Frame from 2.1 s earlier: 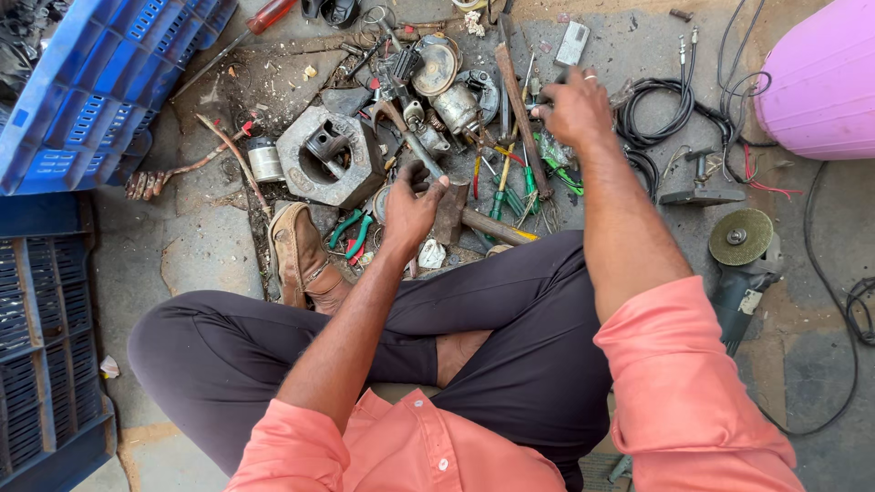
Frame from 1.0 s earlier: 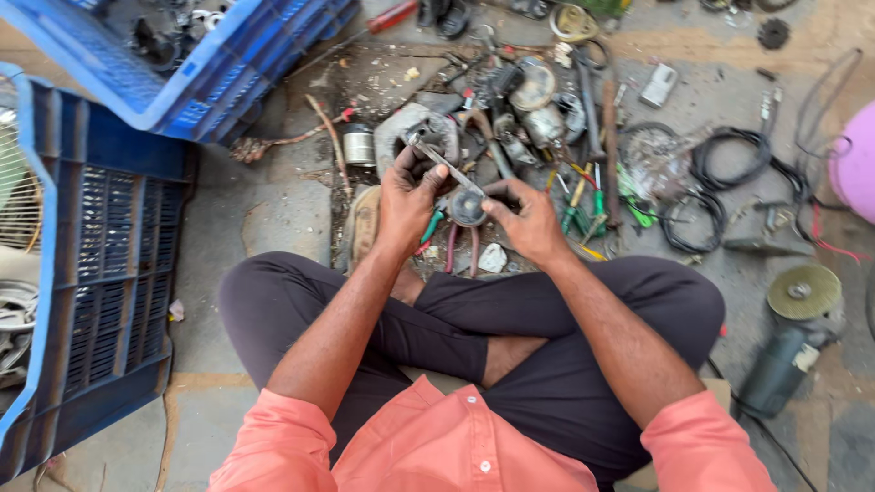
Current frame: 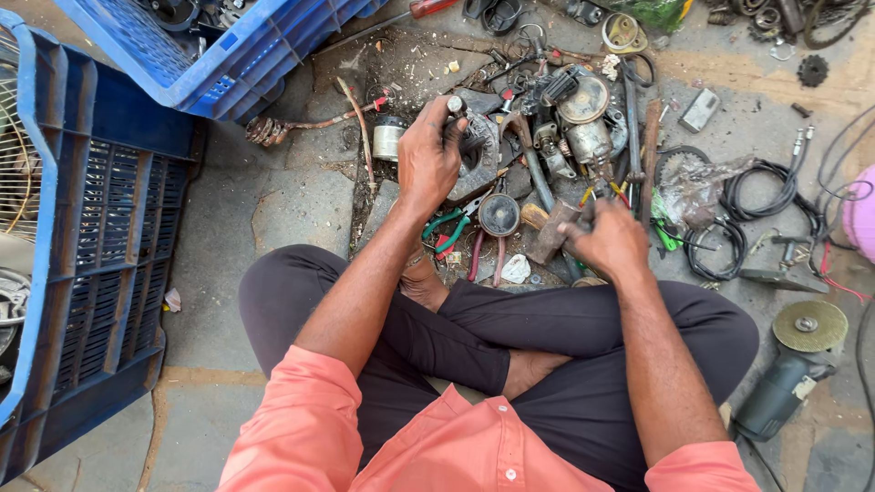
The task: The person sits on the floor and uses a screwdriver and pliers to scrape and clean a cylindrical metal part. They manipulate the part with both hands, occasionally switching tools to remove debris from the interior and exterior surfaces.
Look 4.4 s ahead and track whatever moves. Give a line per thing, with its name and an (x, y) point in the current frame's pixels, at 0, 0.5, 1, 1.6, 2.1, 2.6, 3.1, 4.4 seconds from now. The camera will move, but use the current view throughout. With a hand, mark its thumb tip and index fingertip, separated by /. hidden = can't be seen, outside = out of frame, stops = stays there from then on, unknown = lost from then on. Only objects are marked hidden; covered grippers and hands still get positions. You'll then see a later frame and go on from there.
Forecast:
cylindrical metal piston: (465, 148) (467, 151) (470, 151) hidden hidden (467, 144) (454, 161) (581, 222)
steel punch rod: (451, 118) (462, 111) (474, 113) (475, 126) (469, 120) (454, 119) (460, 157) (519, 213)
small sledgehammer with wooden handle: (563, 239) (581, 232) (590, 145) (507, 85) (530, 110) (590, 199) (585, 222) (626, 267)
left hand: (465, 120)/(452, 104) (470, 121)/(461, 101) (478, 128)/(475, 110) (477, 133)/(474, 113) (466, 140)/(468, 111) (469, 131)/(458, 109) (456, 185)/(468, 147) (565, 218)/(565, 197)
right hand: (560, 233)/(591, 220) (582, 247)/(594, 229) (565, 167)/(595, 164) (508, 128)/(535, 99) (522, 153)/(546, 131) (585, 219)/(602, 212) (573, 237)/(584, 217) (577, 269)/(630, 213)

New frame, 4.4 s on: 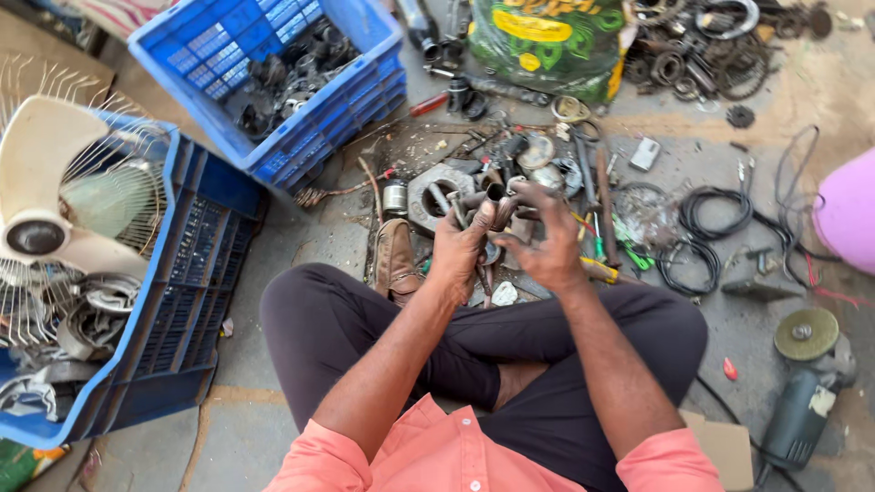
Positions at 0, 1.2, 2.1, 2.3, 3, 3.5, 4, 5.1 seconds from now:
cylindrical metal piston: (498, 205) (494, 202) (486, 220) (484, 223) (467, 216) (464, 204) (449, 194) (449, 194)
long yellow screwdriver with green handle: hidden (572, 224) (572, 224) (572, 224) (572, 224) (581, 226) (620, 209) (472, 258)
left hand: (488, 205)/(492, 195) (480, 220)/(476, 204) (486, 239)/(472, 194) (488, 238)/(477, 206) (481, 228)/(463, 200) (476, 217)/(464, 196) (462, 203)/(453, 186) (441, 208)/(453, 171)
right hand: (497, 238)/(523, 187) (493, 225)/(514, 184) (519, 216)/(486, 220) (515, 218)/(482, 224) (591, 238)/(608, 230) (580, 253)/(602, 250) (630, 251)/(657, 241) (540, 272)/(525, 267)

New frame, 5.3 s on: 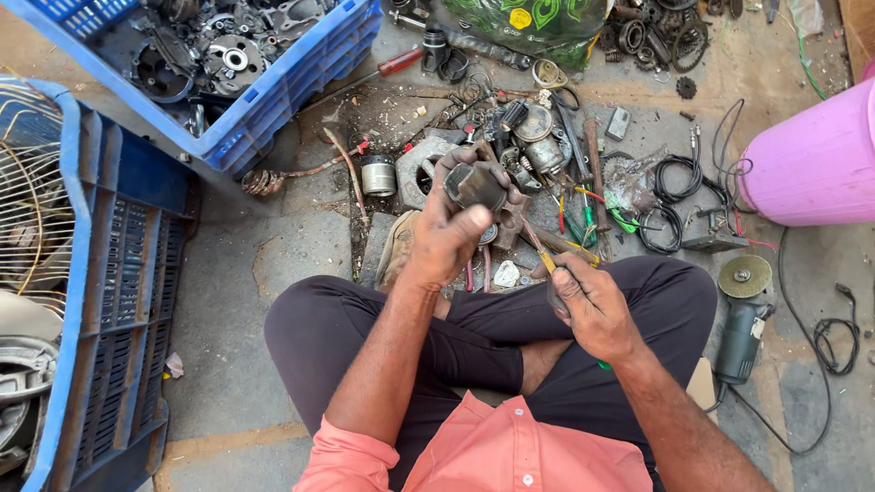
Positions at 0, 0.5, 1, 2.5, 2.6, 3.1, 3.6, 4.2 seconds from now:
cylindrical metal piston: (476, 187) (474, 194) (469, 197) (474, 196) (474, 197) (485, 216) (468, 206) (483, 217)
long yellow screwdriver with green handle: (559, 279) (538, 279) (540, 278) (538, 277) (538, 277) (632, 229) (540, 288) (567, 273)
left hand: (486, 213)/(474, 152) (502, 235)/(485, 164) (503, 238)/(479, 171) (510, 235)/(483, 169) (512, 235)/(483, 169) (517, 256)/(499, 190) (464, 228)/(480, 179) (489, 248)/(493, 193)
right hand: (555, 271)/(538, 277) (548, 274)/(540, 282) (552, 276)/(546, 282) (554, 278)/(550, 277) (554, 275)/(550, 276) (646, 219)/(628, 231) (552, 289)/(550, 285) (580, 275)/(575, 283)

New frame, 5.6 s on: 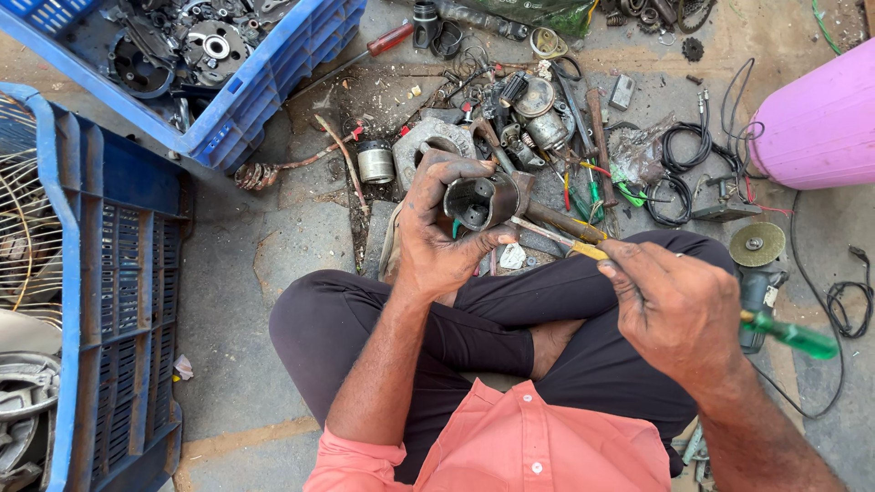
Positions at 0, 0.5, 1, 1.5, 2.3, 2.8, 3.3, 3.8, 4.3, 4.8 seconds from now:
cylindrical metal piston: (481, 201) (487, 206) (489, 204) (491, 208) (489, 206) (497, 218) (498, 215) (507, 225) (498, 220) (492, 221)
long yellow screwdriver with green handle: (636, 268) (666, 247) (631, 279) (637, 279) (597, 274) (651, 230) (645, 265) (651, 270) (677, 273) (621, 292)
left hand: (521, 243)/(485, 175) (521, 249)/(495, 177) (518, 250)/(489, 176) (528, 236)/(490, 180) (531, 226)/(482, 180) (541, 246)/(508, 188) (520, 254)/(498, 177) (528, 265)/(514, 188) (519, 260)/(510, 187) (519, 232)/(491, 192)
right hand: (606, 267)/(609, 246) (657, 232)/(660, 216) (605, 277)/(608, 256) (615, 274)/(615, 252) (588, 270)/(586, 251) (645, 227)/(637, 221) (625, 261)/(626, 240) (627, 265)/(626, 242) (641, 274)/(638, 246) (617, 288)/(598, 287)

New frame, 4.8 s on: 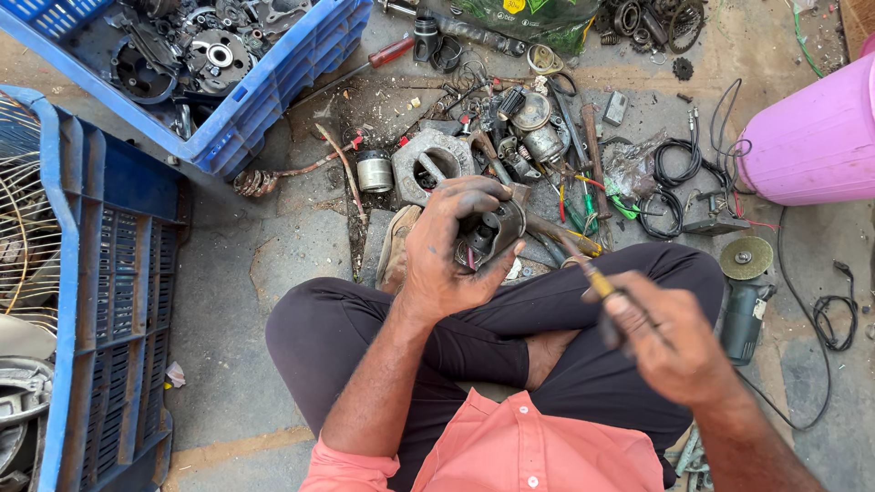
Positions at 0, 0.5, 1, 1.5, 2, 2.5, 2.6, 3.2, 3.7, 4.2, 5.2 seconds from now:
cylindrical metal piston: (492, 232) (507, 227) (509, 226) (492, 209) (493, 217) (494, 215) (492, 215) (489, 217) (489, 216) (485, 214) (492, 221)
long yellow screwdriver with green handle: (615, 303) (586, 334) (586, 331) (593, 296) (601, 261) (635, 271) (636, 272) (644, 275) (616, 279) (609, 275) (612, 199)
left hand: (518, 243)/(492, 204) (507, 239)/(504, 220) (502, 241)/(507, 220) (513, 238)/(488, 180) (511, 247)/(488, 189) (529, 251)/(495, 189) (529, 250)/(493, 189) (534, 246)/(483, 190) (534, 240)/(481, 191) (529, 234)/(478, 191) (528, 238)/(497, 197)
right hand: (611, 299)/(593, 299) (582, 306)/(561, 328) (579, 297)/(558, 321) (586, 292)/(574, 278) (585, 251)/(569, 225) (577, 261)/(569, 231) (577, 263)/(570, 232) (576, 262)/(574, 231) (569, 260)/(565, 231) (562, 254)/(563, 226) (603, 190)/(595, 177)

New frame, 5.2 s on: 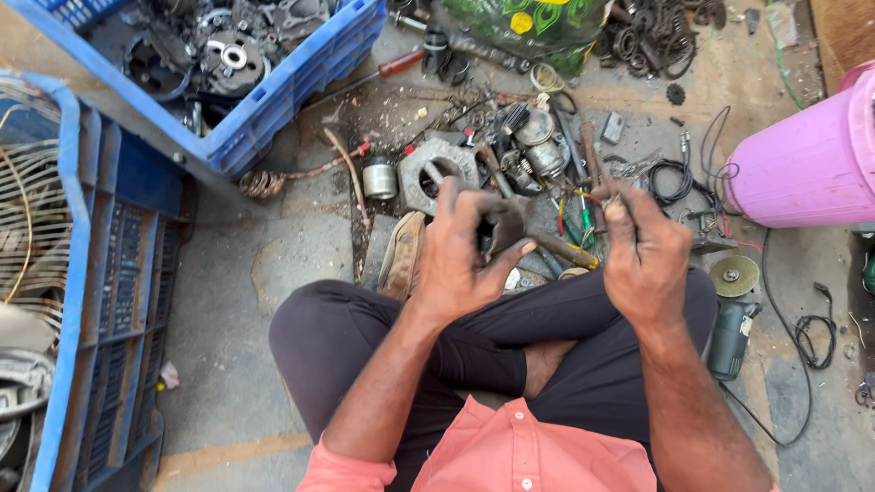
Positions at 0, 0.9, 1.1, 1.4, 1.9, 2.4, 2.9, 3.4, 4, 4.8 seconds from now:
cylindrical metal piston: (502, 227) (485, 235) (481, 230) (484, 217) (489, 213) (497, 211) (532, 239) (502, 219) stops
long yellow screwdriver with green handle: (615, 212) (611, 276) (602, 284) (596, 291) (563, 287) (556, 300) (652, 246) (600, 296) (571, 291) (562, 296)
left hand: (535, 246)/(508, 205) (506, 259)/(488, 217) (502, 255)/(485, 210) (489, 245)/(483, 195) (521, 238)/(479, 189) (524, 234)/(485, 189) (554, 259)/(532, 212) (528, 251)/(497, 194) (535, 250)/(490, 199) (537, 243)/(493, 199)
right hand: (608, 203)/(600, 191) (574, 269)/(572, 244) (569, 276)/(567, 250) (560, 279)/(557, 253) (546, 277)/(535, 260) (542, 277)/(526, 271) (668, 200)/(634, 209) (571, 280)/(575, 257) (555, 280)/(548, 263) (546, 278)/(533, 270)

